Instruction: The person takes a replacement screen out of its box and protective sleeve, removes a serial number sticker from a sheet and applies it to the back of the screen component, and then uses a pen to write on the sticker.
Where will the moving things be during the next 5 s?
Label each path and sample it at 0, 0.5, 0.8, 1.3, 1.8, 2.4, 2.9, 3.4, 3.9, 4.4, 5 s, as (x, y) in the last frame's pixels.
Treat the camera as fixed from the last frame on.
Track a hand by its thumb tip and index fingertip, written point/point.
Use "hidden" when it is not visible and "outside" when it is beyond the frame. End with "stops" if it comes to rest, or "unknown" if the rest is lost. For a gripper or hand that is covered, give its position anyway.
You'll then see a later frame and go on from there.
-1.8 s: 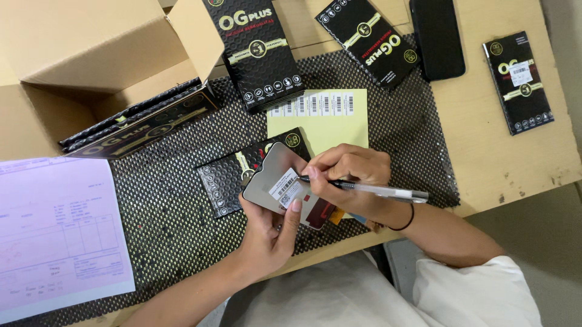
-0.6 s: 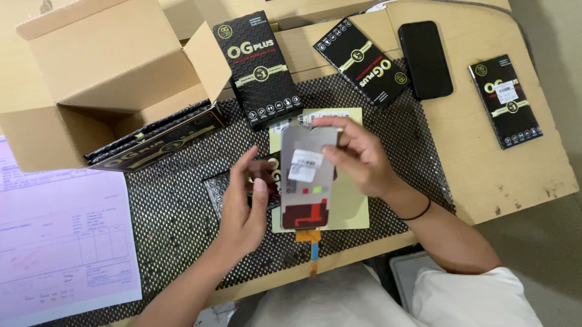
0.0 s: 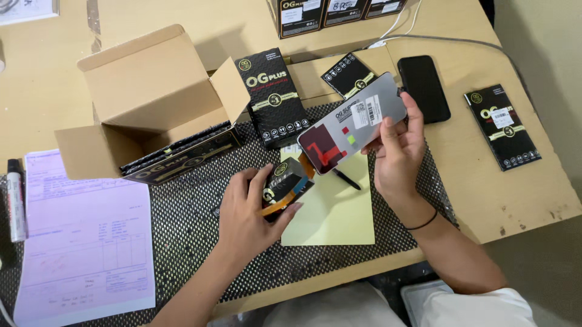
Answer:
phone screen with orange flex cable: (353, 123) (302, 152) hidden hidden hidden hidden hidden hidden hidden hidden hidden
black OG Plus sleeve: (282, 184) (258, 191) (275, 181) (174, 134) (191, 134) (175, 142) stops
black OG Plus sleeve: (272, 94) (272, 94) (272, 94) (272, 94) (272, 94) (267, 198) (279, 197) (260, 187) (254, 181) stops
phone screen with orange flex cable: hidden hidden hidden hidden hidden hidden hidden (360, 137) (306, 176) (301, 171) (260, 154)
left hand: (297, 206)/(269, 165) (291, 196)/(253, 161) (293, 201)/(256, 152) (134, 163)/(153, 145) (187, 145)/(169, 123) (306, 231)/(241, 169) (288, 200)/(302, 183) (279, 226)/(275, 170) (287, 204)/(306, 186) (282, 203)/(292, 181) (289, 208)/(268, 174)
right hand: (390, 122)/(406, 97) (325, 173)/(319, 144) (306, 186)/(299, 171) (327, 151)/(329, 128) (306, 118)/(308, 104) (291, 250)/(288, 231) (318, 205)/(309, 194) (413, 110)/(396, 125) (334, 170)/(353, 118) (309, 185)/(312, 189) (340, 269)/(311, 219)

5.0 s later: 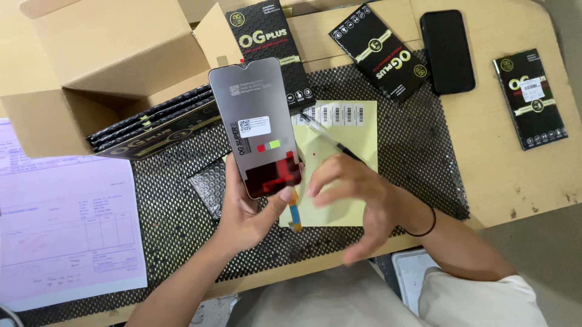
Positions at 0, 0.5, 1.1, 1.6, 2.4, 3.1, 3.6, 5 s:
phone screen with orange flex cable: (256, 128) (297, 138) (305, 123) (299, 125) (332, 96) (337, 82) (323, 94) (287, 134)
left hand: (289, 192)/(266, 151) (320, 216)/(300, 167) (284, 204)/(291, 232) (313, 205)/(317, 201) (317, 205)/(318, 191) (324, 244)/(329, 231) (318, 254)/(323, 235) (306, 227)/(310, 218)
right hand: (347, 262)/(316, 207) (320, 191)/(313, 159) (323, 183)/(317, 148) (313, 183)/(310, 147) (337, 151)/(342, 120) (347, 124)/(344, 101) (335, 130)/(336, 107) (310, 166)/(302, 145)

